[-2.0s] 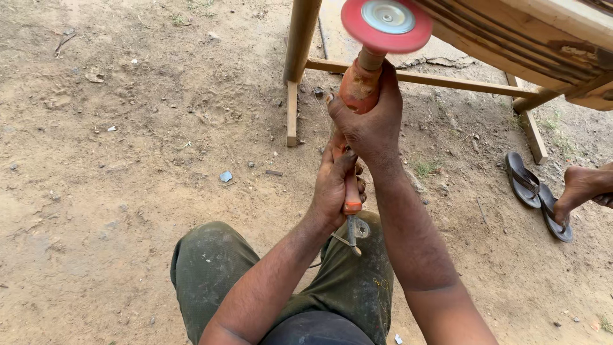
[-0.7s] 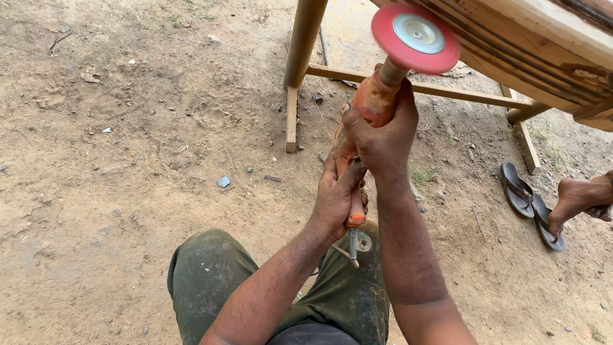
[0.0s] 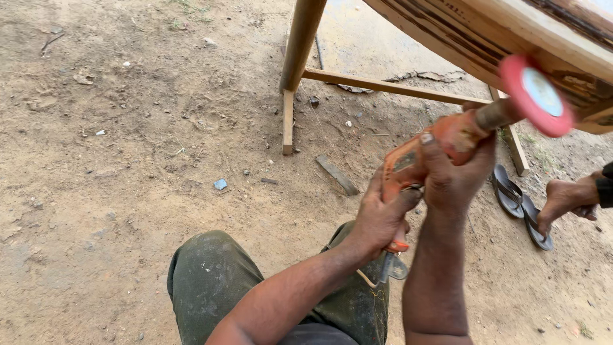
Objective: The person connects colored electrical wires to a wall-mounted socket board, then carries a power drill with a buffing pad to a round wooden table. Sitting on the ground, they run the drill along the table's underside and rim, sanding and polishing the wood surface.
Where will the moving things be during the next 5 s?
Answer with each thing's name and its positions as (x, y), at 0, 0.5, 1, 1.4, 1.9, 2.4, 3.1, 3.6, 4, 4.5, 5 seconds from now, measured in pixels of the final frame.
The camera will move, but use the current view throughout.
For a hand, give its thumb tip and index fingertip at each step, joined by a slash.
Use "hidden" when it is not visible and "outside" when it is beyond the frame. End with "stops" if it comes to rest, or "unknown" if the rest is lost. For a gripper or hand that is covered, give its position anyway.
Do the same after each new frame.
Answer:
orange power drill with red brush wheel: (444, 145) (366, 103) (385, 122) (402, 130) (428, 146) (457, 161) (413, 140) (361, 113) (435, 154) (405, 132) (397, 130)
left hand: (414, 192)/(389, 166) (351, 160)/(344, 148) (369, 175)/(358, 158) (383, 184)/(368, 163) (407, 197)/(384, 171) (430, 212)/(407, 181) (394, 191)/(378, 171) (351, 166)/(341, 153) (408, 201)/(385, 174) (384, 187)/(367, 161) (376, 181)/(360, 162)
right hand: (425, 137)/(465, 109) (339, 109)/(368, 77) (362, 126)/(392, 91) (377, 132)/(409, 97) (407, 149)/(441, 112) (438, 161)/(471, 131) (391, 142)/(423, 109) (338, 118)/(365, 82) (418, 153)/(453, 121) (384, 134)/(418, 101) (371, 130)/(405, 96)

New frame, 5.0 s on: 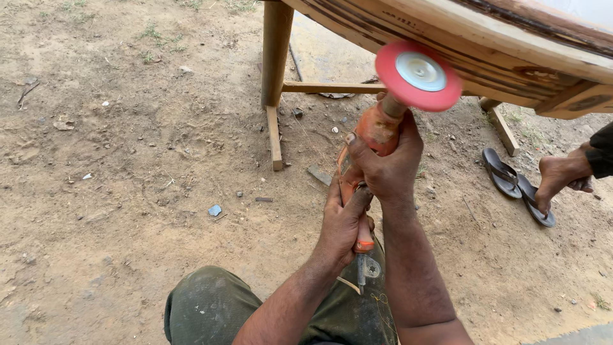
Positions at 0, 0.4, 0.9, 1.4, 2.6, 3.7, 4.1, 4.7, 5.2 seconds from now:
orange power drill with red brush wheel: (377, 133) (361, 123) (339, 113) (364, 119) (334, 100) (284, 68) (264, 50) (323, 87) (385, 121)
left hand: (365, 187)/(348, 168) (351, 179)/(336, 162) (335, 169)/(326, 155) (353, 178)/(337, 159) (327, 161)/(319, 149) (284, 126)/(284, 120) (270, 112)/(271, 106) (315, 149)/(306, 137) (368, 179)/(354, 159)
right hand: (351, 138)/(379, 100) (336, 127)/(361, 92) (315, 120)/(337, 82) (340, 127)/(363, 90) (311, 111)/(333, 73) (260, 75)/(276, 36) (236, 55)/(255, 18) (296, 96)/(319, 57) (359, 128)/(387, 90)

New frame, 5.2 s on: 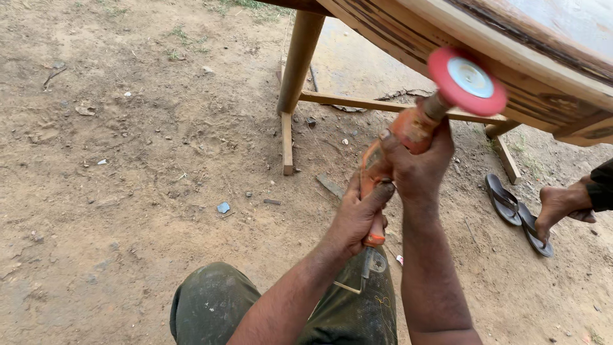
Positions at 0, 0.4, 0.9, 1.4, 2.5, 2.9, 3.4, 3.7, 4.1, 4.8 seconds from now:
orange power drill with red brush wheel: (410, 133) (410, 133) (453, 164) (431, 178) (427, 144) (417, 147) (402, 167) (418, 148) (397, 151) (433, 181)
left hand: (388, 186)/(373, 167) (388, 186)/(369, 167) (420, 210)/(395, 180) (403, 206)/(371, 153) (395, 177)/(371, 122) (391, 180)/(360, 123) (379, 194)/(347, 141) (390, 186)/(356, 133) (364, 192)/(343, 160) (408, 218)/(397, 197)
right hand: (386, 136)/(416, 104) (385, 133)/(416, 104) (434, 161)/(470, 136) (441, 173)/(466, 150) (453, 136)/(457, 130) (443, 139)/(450, 129) (422, 156)/(424, 151) (438, 137)/(449, 136) (402, 139)/(423, 133) (422, 175)/(451, 158)

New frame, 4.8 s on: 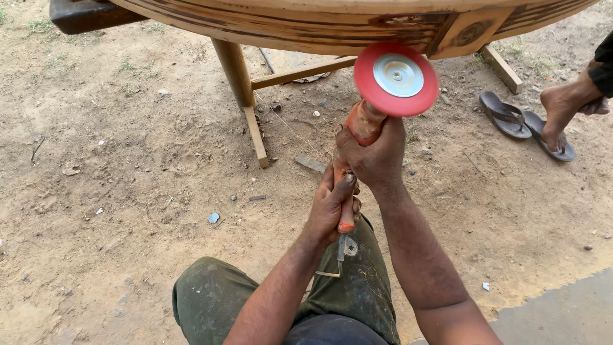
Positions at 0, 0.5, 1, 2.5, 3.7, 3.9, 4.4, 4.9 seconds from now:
orange power drill with red brush wheel: (363, 129) (347, 130) (379, 125) (346, 121) (388, 117) (372, 117) (302, 122) (347, 122)
left hand: (350, 175)/(346, 156) (340, 176)/(333, 158) (360, 173)/(354, 158) (333, 172)/(330, 155) (365, 168)/(359, 151) (353, 169)/(349, 154) (303, 172)/(302, 156) (334, 173)/(333, 156)
right hand: (341, 128)/(363, 100) (327, 129)/(346, 105) (359, 123)/(380, 96) (324, 123)/(341, 104) (366, 117)/(389, 90) (351, 119)/(371, 91) (279, 127)/(295, 100) (323, 125)/(338, 98)

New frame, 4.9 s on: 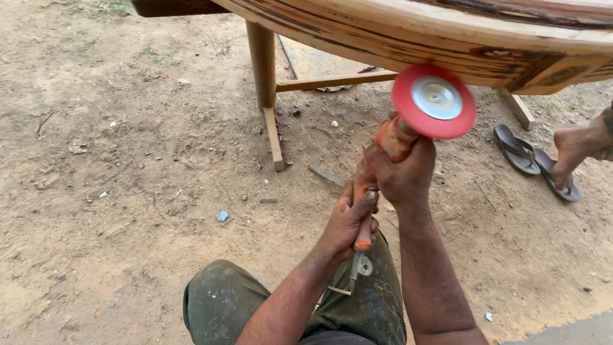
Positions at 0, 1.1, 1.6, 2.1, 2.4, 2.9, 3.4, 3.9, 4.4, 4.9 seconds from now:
orange power drill with red brush wheel: (392, 143) (427, 146) (390, 137) (408, 132) (416, 132) (411, 146) (420, 160) (406, 154) (427, 166) (428, 170)
left hand: (371, 191)/(364, 173) (396, 191)/(374, 171) (361, 177)/(324, 132) (379, 179)/(352, 147) (385, 178)/(357, 139) (378, 186)/(352, 152) (393, 192)/(369, 156) (389, 202)/(365, 176) (400, 204)/(376, 173) (398, 206)/(374, 176)
right hand: (372, 144)/(391, 119) (413, 143)/(439, 120) (401, 131)/(426, 106) (406, 123)/(441, 105) (424, 123)/(457, 105) (412, 137)/(442, 123) (400, 159)/(441, 129) (392, 163)/(420, 131) (413, 167)/(444, 141) (412, 169)/(445, 143)

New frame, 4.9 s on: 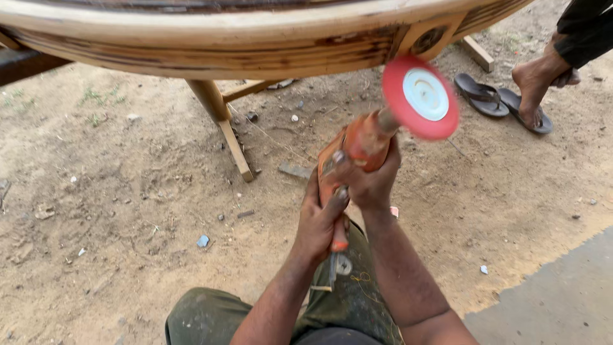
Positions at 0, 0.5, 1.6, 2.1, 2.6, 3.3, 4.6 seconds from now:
orange power drill with red brush wheel: (362, 148) (365, 142) (332, 145) (260, 136) (194, 122) (262, 177) (255, 184)
left hand: (343, 192)/(321, 165) (347, 188)/(324, 162) (320, 190)/(304, 165) (267, 183)/(267, 164) (216, 173)/(226, 157) (255, 214)/(254, 189) (241, 218)/(247, 190)
right hand: (340, 153)/(369, 116) (344, 150)/(369, 114) (310, 158)/(331, 121) (230, 151)/(250, 105) (164, 145)/(178, 100) (245, 176)/(273, 142) (244, 180)/(273, 156)

